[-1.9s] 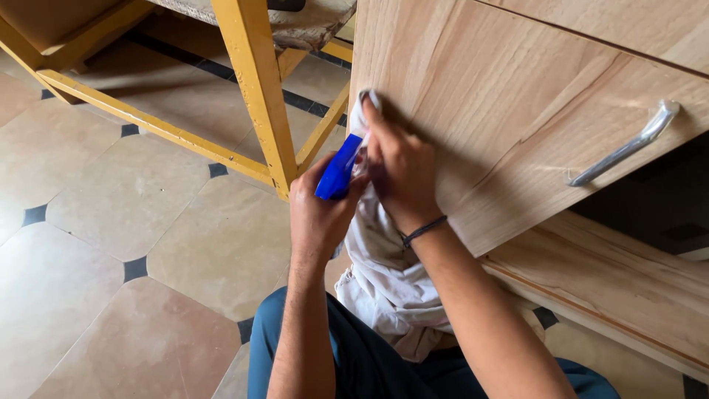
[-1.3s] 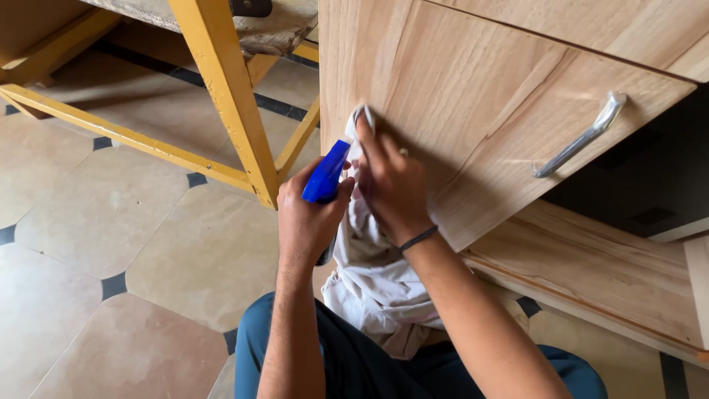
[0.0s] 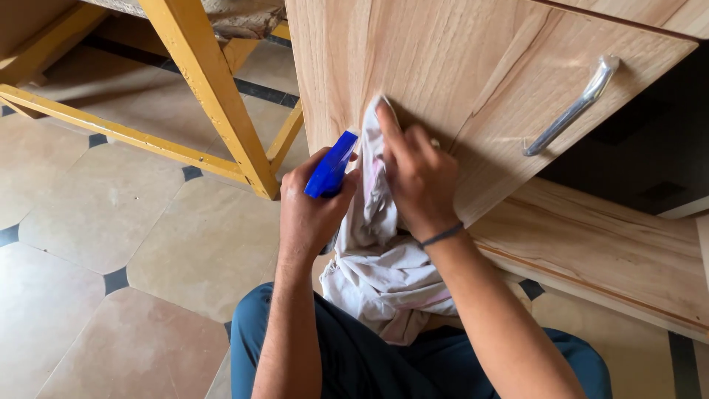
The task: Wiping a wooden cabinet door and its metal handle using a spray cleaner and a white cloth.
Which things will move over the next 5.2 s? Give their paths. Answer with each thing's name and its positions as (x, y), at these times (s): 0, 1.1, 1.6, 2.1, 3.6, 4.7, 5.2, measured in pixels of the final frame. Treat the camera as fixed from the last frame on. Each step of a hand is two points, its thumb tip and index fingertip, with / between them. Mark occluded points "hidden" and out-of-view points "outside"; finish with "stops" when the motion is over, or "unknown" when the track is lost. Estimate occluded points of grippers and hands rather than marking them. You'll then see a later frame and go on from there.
spray bottle with blue trigger head: (328, 185) (376, 196) (406, 202) (443, 218) (433, 275) (399, 256) (406, 243)
white cloth with pink stains: (377, 249) (405, 242) (420, 245) (447, 255) (576, 288) (534, 264) (522, 257)
left hand: (356, 173)/(351, 156) (403, 186)/(400, 171) (428, 194)/(421, 181) (454, 217)/(448, 195) (432, 271)/(432, 256) (413, 249)/(392, 225) outside
right hand: (386, 137)/(383, 102) (443, 150)/(466, 110) (464, 172)/(487, 136) (510, 190)/(541, 154) (595, 308)/(615, 304) (473, 262)/(476, 271) (462, 247)/(467, 264)

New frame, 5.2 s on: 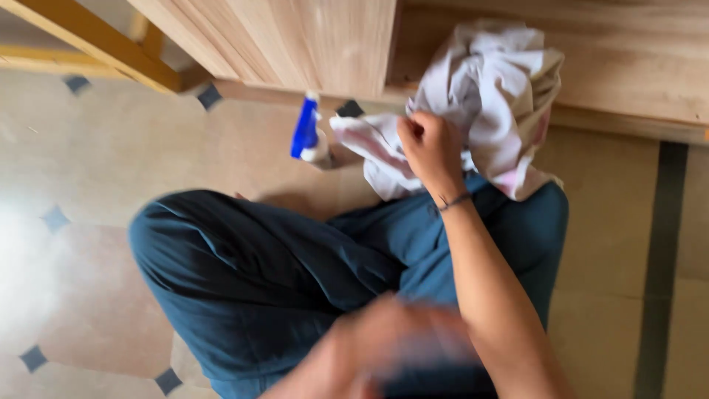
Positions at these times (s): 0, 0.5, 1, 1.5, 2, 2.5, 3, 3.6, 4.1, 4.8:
spray bottle with blue trigger head: (312, 142) (312, 142) (312, 142) (312, 142) (312, 142) (312, 142) (312, 142) (316, 155) (323, 153) (316, 148)
white cloth with pink stains: (476, 111) (460, 108) (451, 119) (459, 98) (457, 95) (464, 100) (471, 98) (455, 118) (455, 113) (461, 109)
right hand: (400, 119)/(413, 137) (386, 107)/(401, 125) (382, 109)/(398, 126) (403, 97)/(412, 123) (393, 117)/(400, 128) (387, 170)/(398, 158) (427, 130)/(421, 98) (368, 150)/(387, 89) (386, 147)/(372, 129) (390, 119)/(381, 93)

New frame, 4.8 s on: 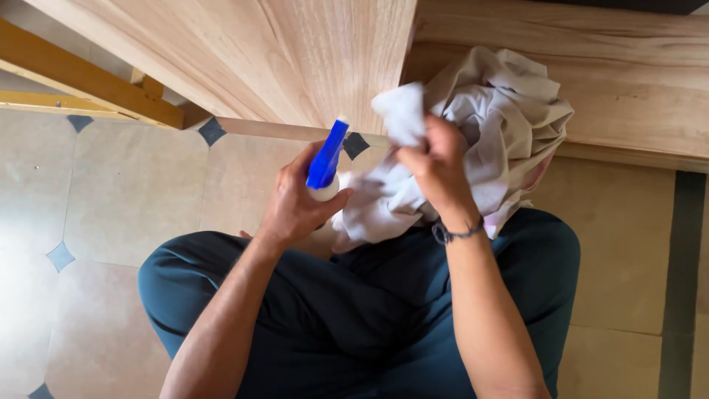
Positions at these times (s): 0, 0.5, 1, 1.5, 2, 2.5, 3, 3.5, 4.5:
spray bottle with blue trigger head: (323, 182) (339, 178) (341, 179) (326, 182) (322, 177) (322, 175) (321, 176) (307, 171) (182, 338)
white cloth with pink stains: (471, 144) (470, 136) (465, 143) (394, 107) (438, 158) (401, 154) (427, 150) (392, 155) (293, 169)
left hand: (353, 193)/(338, 145) (360, 187)/(347, 135) (360, 185)/(349, 139) (356, 186)/(332, 141) (354, 183)/(328, 135) (355, 182)/(329, 134) (351, 182)/(327, 135) (342, 171)/(307, 125) (277, 312)/(185, 227)
right hand: (398, 152)/(390, 126) (389, 128)/(395, 120) (427, 100)/(418, 129) outside (395, 96)/(405, 117) (400, 78)/(402, 75) (365, 76)/(374, 65) (314, 46)/(319, 2) (222, 83)/(154, 24)

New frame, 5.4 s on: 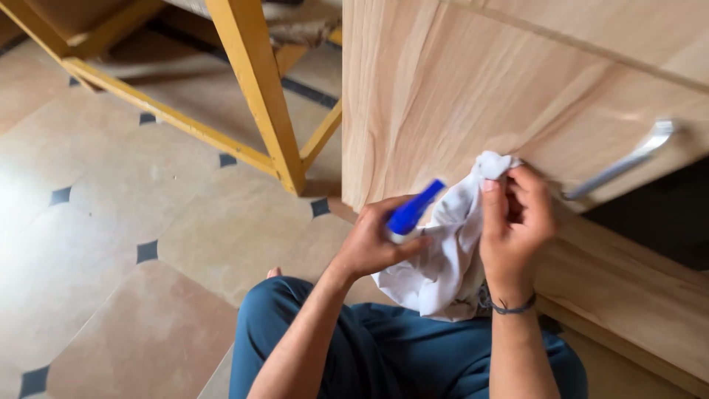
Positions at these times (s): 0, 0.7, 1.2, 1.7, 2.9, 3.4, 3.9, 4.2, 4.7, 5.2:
spray bottle with blue trigger head: (401, 225) (408, 212) (397, 224) (394, 231) (370, 241) (374, 246) (377, 248) stops
white cloth with pink stains: (449, 244) (434, 253) (425, 259) (423, 267) (426, 265) stops
left hand: (429, 245)/(427, 202) (433, 230)/(430, 195) (420, 239)/(420, 202) (420, 237)/(416, 214) (400, 248)/(402, 226) (395, 250)/(403, 227) (389, 242)/(395, 230) (392, 241)/(403, 229) (394, 243)/(408, 230) (396, 247)/(403, 219)

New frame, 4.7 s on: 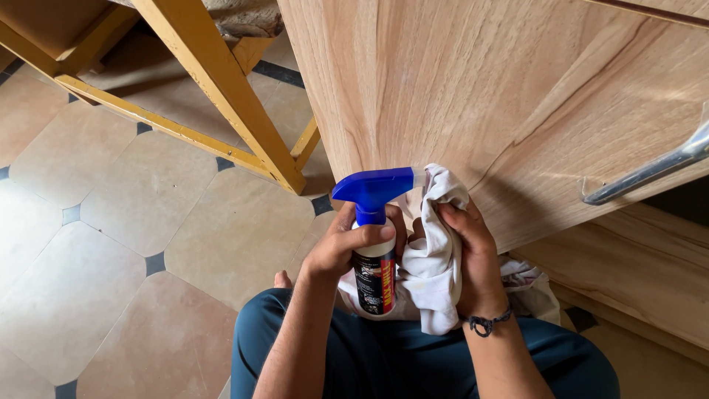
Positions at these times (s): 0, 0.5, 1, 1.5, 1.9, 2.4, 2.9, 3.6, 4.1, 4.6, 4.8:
spray bottle with blue trigger head: (373, 239) (375, 240) (354, 239) (329, 209) (305, 212) (309, 214) (316, 216) (335, 221) (353, 226) (371, 231) (373, 232)
white cloth with pink stains: (434, 255) (433, 255) (428, 268) (390, 278) (333, 238) (330, 250) (343, 254) (379, 237) (403, 244) (431, 255) (459, 241)
left hand: (388, 235)/(404, 216) (391, 238)/(398, 203) (378, 228)/(383, 192) (351, 189)/(337, 172) (323, 191)/(313, 180) (332, 197)/(321, 181) (340, 199)/(330, 183) (365, 210)/(357, 187) (383, 222)/(377, 194) (402, 231)/(397, 203) (405, 233)/(402, 205)
right hand: (449, 205)/(432, 192) (448, 205)/(426, 186) (446, 208)/(448, 179) (414, 195)/(417, 186) (331, 99)/(314, 83) (314, 108)/(294, 87) (325, 109)/(310, 87) (398, 130)/(388, 104) (441, 144)/(443, 115) (488, 184)/(497, 143) (524, 192)/(549, 153)

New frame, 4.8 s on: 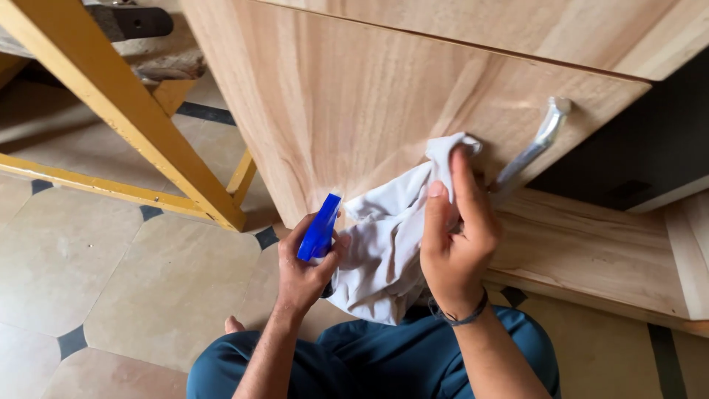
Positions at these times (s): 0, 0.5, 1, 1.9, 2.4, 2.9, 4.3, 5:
spray bottle with blue trigger head: (317, 246) (327, 247) (328, 248) (329, 248) (333, 250) (337, 252) (324, 258) (321, 257)
white cloth with pink stains: (388, 238) (382, 258) (391, 246) (383, 251) (372, 257) (373, 256) (362, 256) (390, 239)
left hand: (346, 242)/(340, 217) (354, 246)/(348, 222) (354, 248)/(350, 224) (355, 245)/(349, 223) (358, 248)/(352, 224) (360, 252)/(356, 234) (351, 256)/(344, 236) (346, 251)/(341, 230)
right hand: (432, 190)/(443, 156) (426, 202)/(444, 164) (432, 198)/(436, 171) (424, 202)/(426, 175) (404, 203)/(407, 177) (406, 204)/(413, 180) (386, 208)/(420, 170) (430, 205)/(471, 182)

